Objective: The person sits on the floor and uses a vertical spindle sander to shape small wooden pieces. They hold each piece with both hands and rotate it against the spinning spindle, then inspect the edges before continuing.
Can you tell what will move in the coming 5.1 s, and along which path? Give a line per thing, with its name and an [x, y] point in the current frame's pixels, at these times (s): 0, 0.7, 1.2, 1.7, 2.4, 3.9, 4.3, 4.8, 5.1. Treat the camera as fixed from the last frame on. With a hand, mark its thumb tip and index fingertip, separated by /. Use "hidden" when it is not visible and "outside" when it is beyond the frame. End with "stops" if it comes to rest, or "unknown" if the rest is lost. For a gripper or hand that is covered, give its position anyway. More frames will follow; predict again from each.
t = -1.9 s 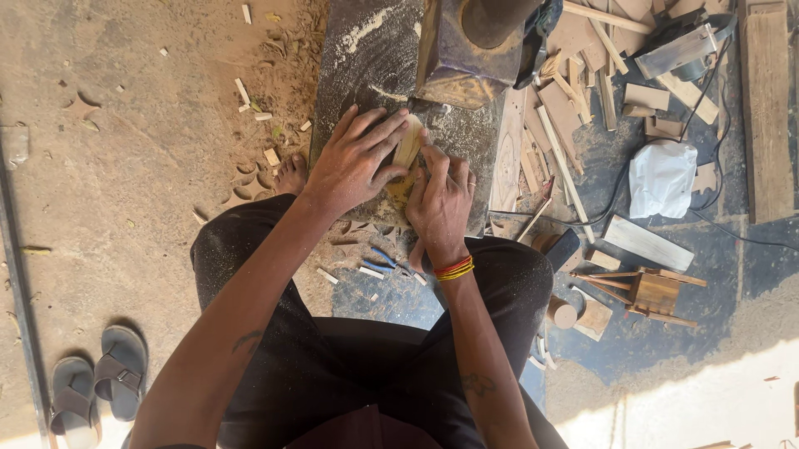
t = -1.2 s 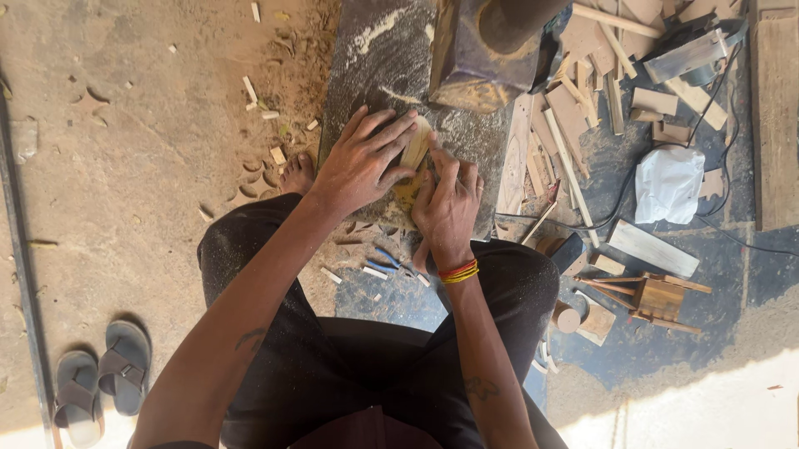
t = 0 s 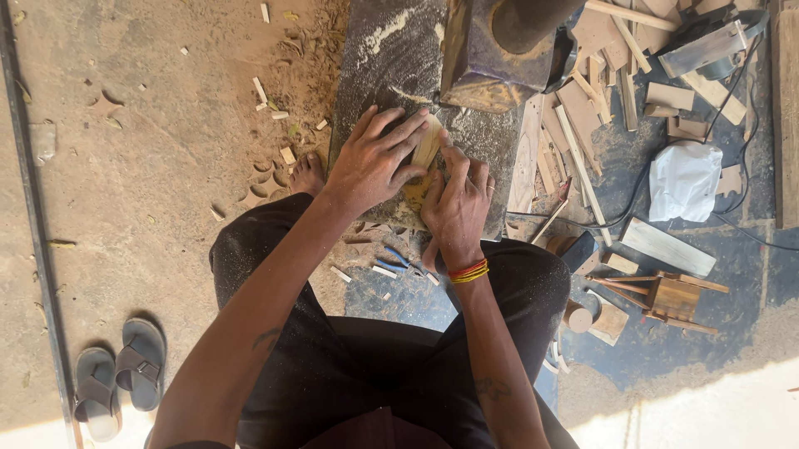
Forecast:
small pale wooden piece: [427, 142] [427, 140] [427, 137] [427, 136] [426, 132] [425, 128] stops
left hand: [424, 175]/[422, 126] [423, 172]/[422, 123] [424, 170]/[422, 120] [422, 168]/[422, 119] [425, 164]/[423, 114] [421, 152]/[425, 105] [422, 151]/[425, 99] [417, 152]/[428, 109] [416, 151]/[427, 102]
right hand: [440, 174]/[449, 143] [440, 173]/[450, 138] [436, 170]/[451, 133] [436, 169]/[451, 130] [434, 165]/[450, 124] [431, 171]/[436, 138] [435, 169]/[437, 133] [427, 172]/[432, 131] [424, 181]/[426, 134]

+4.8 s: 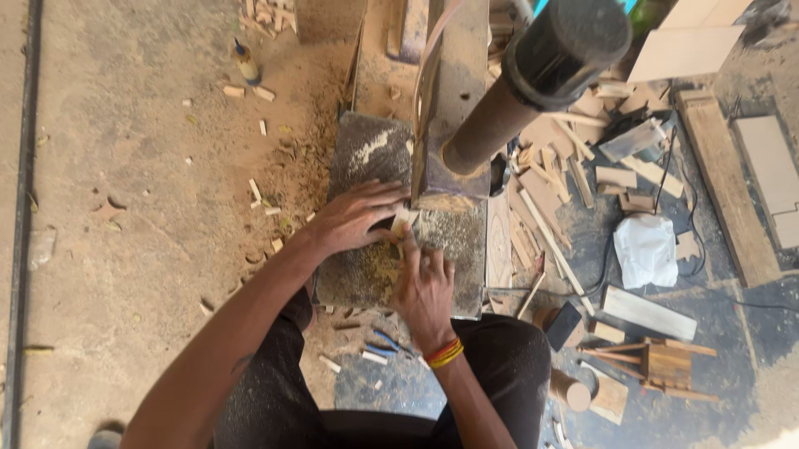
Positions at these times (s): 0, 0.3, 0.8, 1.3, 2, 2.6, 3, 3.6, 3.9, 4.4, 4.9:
small pale wooden piece: [402, 222] [403, 219] [405, 217] [402, 212] [405, 212] [401, 210] [401, 209] [398, 207] [398, 205] [399, 201] [400, 198]
left hand: [399, 243]/[405, 206] [398, 243]/[405, 201] [400, 238]/[401, 205] [396, 234]/[403, 201] [393, 231]/[405, 190] [388, 231]/[402, 190] [389, 229]/[401, 190] [391, 228]/[398, 192] [388, 225]/[399, 189] stops
right hand: [408, 261]/[410, 226] [406, 269]/[404, 229] [406, 270]/[408, 228] [402, 264]/[407, 224] [405, 258]/[407, 219] [402, 260]/[406, 220] [403, 258]/[398, 233] [391, 256]/[394, 237] [392, 255]/[395, 234] [387, 254]/[395, 233] [382, 250]/[393, 233]

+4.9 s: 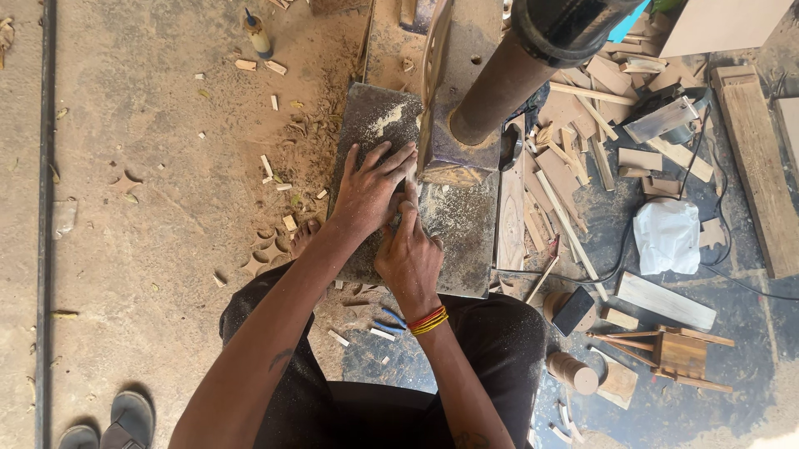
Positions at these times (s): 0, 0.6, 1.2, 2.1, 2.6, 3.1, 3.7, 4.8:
small pale wooden piece: [411, 173] [410, 170] [410, 168] [405, 163] [397, 198] [401, 207] [398, 214] [405, 214]
left hand: [403, 200]/[411, 160] [405, 197]/[412, 154] [403, 195]/[410, 153] [395, 183]/[405, 144] [392, 219]/[382, 184] [397, 223]/[384, 198] [385, 231]/[381, 211] [390, 212]/[389, 203]
right hand: [391, 226]/[403, 209] [390, 227]/[404, 204] [391, 228]/[404, 202] [391, 219]/[404, 193] [413, 227]/[417, 209] [447, 234]/[441, 226] [418, 223]/[423, 212] [417, 232]/[426, 219]

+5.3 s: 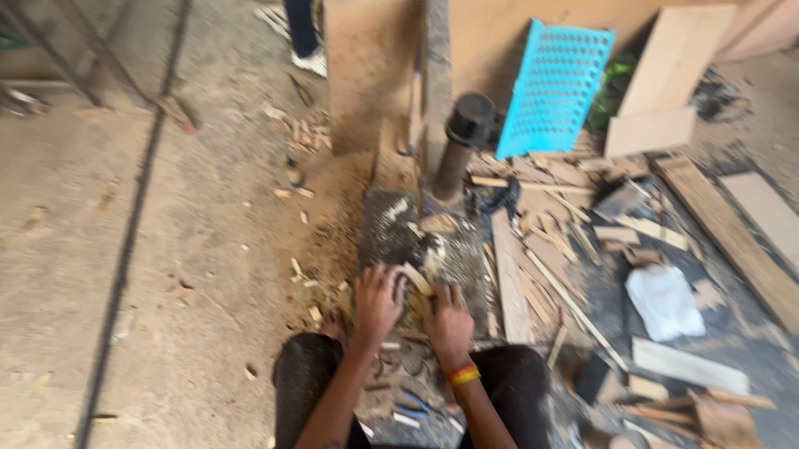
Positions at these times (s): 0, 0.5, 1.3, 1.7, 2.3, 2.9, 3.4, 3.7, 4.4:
small pale wooden piece: [417, 278] [418, 272] [405, 258] [410, 262] stops
left hand: [402, 283]/[397, 270] [397, 279]/[392, 274] [389, 269]/[394, 249] [391, 270]/[400, 255] [400, 268]/[405, 257] stops
right hand: [424, 296]/[435, 287] [427, 288]/[437, 277] [409, 286]/[409, 274] [406, 286]/[414, 263] [404, 284]/[414, 272] [403, 285]/[415, 269] [407, 285]/[419, 267] [402, 286]/[417, 263] [400, 286]/[413, 267]

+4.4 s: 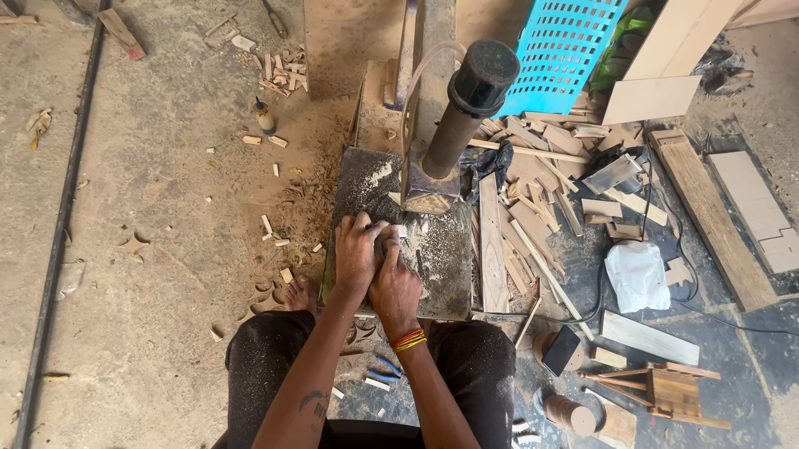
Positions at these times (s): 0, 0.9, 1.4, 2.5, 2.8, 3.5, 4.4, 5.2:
small pale wooden piece: [395, 232] [394, 229] [394, 227] [390, 217] [386, 245] [393, 255] [397, 244] [400, 245]
left hand: [378, 235]/[382, 225] [380, 233]/[385, 222] [383, 226]/[386, 215] [388, 214]/[387, 205] [378, 257]/[372, 225] [380, 271]/[382, 253] [397, 269]/[395, 223] [401, 266]/[397, 231]
right hand: [378, 258]/[394, 238] [379, 256]/[395, 235] [384, 249]/[399, 220] [389, 248]/[402, 209] [407, 267]/[407, 240] [408, 276]/[405, 264] [412, 273]/[405, 254] [411, 272]/[409, 253]

